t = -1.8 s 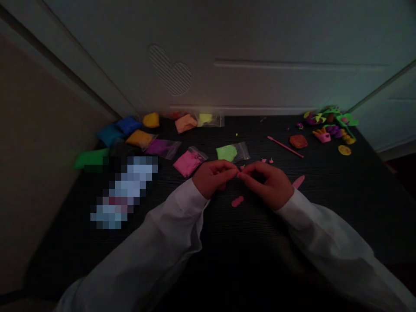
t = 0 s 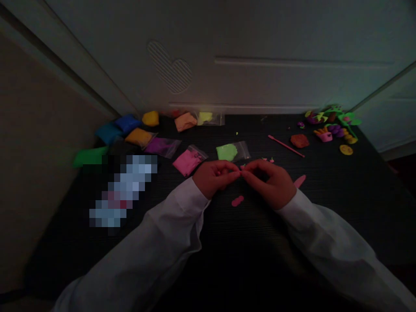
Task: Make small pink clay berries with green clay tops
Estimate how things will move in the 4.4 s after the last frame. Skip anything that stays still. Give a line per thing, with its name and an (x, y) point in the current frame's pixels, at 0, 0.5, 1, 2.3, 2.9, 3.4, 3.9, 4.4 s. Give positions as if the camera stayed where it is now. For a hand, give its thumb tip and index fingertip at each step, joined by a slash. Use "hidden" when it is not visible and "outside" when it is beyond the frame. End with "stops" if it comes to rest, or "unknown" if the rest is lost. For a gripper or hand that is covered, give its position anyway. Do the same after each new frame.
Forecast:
small pink clay piece: (240, 172) (232, 173) hidden hidden hidden hidden (218, 171) hidden
left hand: (241, 174)/(239, 174) (234, 176)/(236, 176) (231, 197)/(237, 201) (232, 197)/(238, 200) (232, 196)/(238, 188) (226, 186)/(234, 175) (223, 173)/(229, 162) (227, 167)/(227, 167)
right hand: (245, 175)/(243, 173) (247, 189)/(248, 191) (249, 194)/(249, 197) (250, 193)/(248, 194) (246, 197)/(249, 190) (250, 194)/(244, 188) (243, 206)/(236, 195) (239, 205)/(238, 194)

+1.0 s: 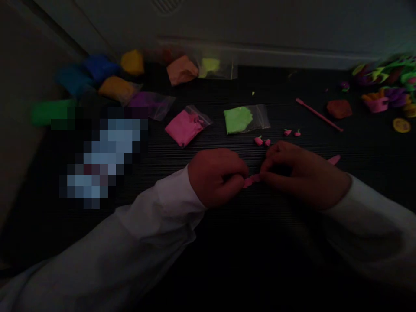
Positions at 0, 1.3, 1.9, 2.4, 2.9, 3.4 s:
left hand: (242, 176)/(249, 181) (243, 176)/(249, 180) (243, 175)/(252, 166) (236, 161)/(248, 148) (232, 144)/(241, 130) (239, 135)/(239, 136)
right hand: (264, 175)/(263, 178) (265, 172)/(262, 174) (259, 178)/(263, 169) (265, 174)/(258, 166) (254, 188)/(246, 174) (250, 187)/(250, 173)

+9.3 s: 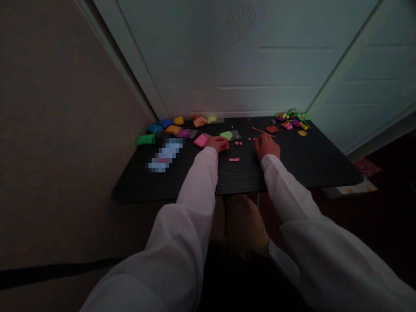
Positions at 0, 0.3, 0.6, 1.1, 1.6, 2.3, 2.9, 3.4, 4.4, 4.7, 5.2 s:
right hand: (257, 140)/(259, 139) (257, 138)/(259, 140) (258, 139)/(260, 139) (258, 138)/(260, 141) (257, 139)/(258, 141) (255, 140)/(255, 141) (257, 140)/(258, 140) (260, 140)/(264, 143) (265, 136)/(262, 142) (264, 136)/(262, 135) (260, 138)/(258, 137)

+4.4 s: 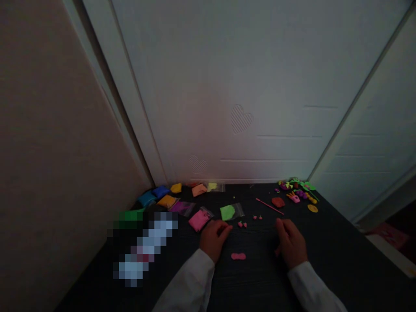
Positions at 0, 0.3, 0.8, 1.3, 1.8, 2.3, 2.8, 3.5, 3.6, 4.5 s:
tiny pink clay ball: hidden hidden hidden (254, 217) (259, 216) (264, 215) hidden hidden hidden hidden
left hand: (231, 227)/(230, 230) (228, 228)/(231, 224) (232, 222)/(235, 217) (233, 223)/(236, 217) (233, 223)/(236, 221) stops
right hand: (278, 223)/(275, 229) (277, 224)/(273, 218) (272, 225)/(268, 220) (258, 221)/(256, 217) (269, 213)/(269, 210) (265, 216)/(268, 214) (264, 219)/(263, 219) (264, 219)/(262, 216) (265, 218)/(261, 214) (268, 216)/(267, 222)

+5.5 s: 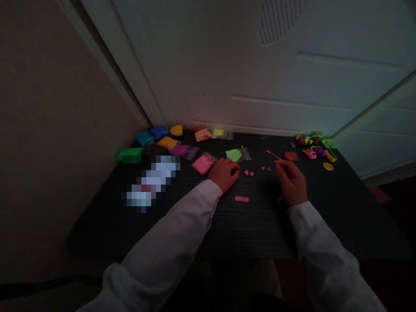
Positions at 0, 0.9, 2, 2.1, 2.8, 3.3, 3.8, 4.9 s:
tiny pink clay ball: hidden hidden (259, 173) (252, 180) (255, 195) (255, 195) (255, 195) hidden
left hand: (239, 171)/(240, 170) (239, 171)/(240, 170) (239, 171)/(240, 171) (238, 171)/(240, 171) (239, 172)/(240, 171) (238, 172)/(240, 171) (238, 172)/(240, 171) (243, 194)/(239, 187)
right hand: (278, 167)/(275, 163) (279, 167)/(274, 169) (264, 177)/(260, 173) (256, 185)/(252, 181) (257, 197)/(255, 191) (263, 201)/(259, 199) (261, 207)/(255, 203) (261, 191)/(257, 187)

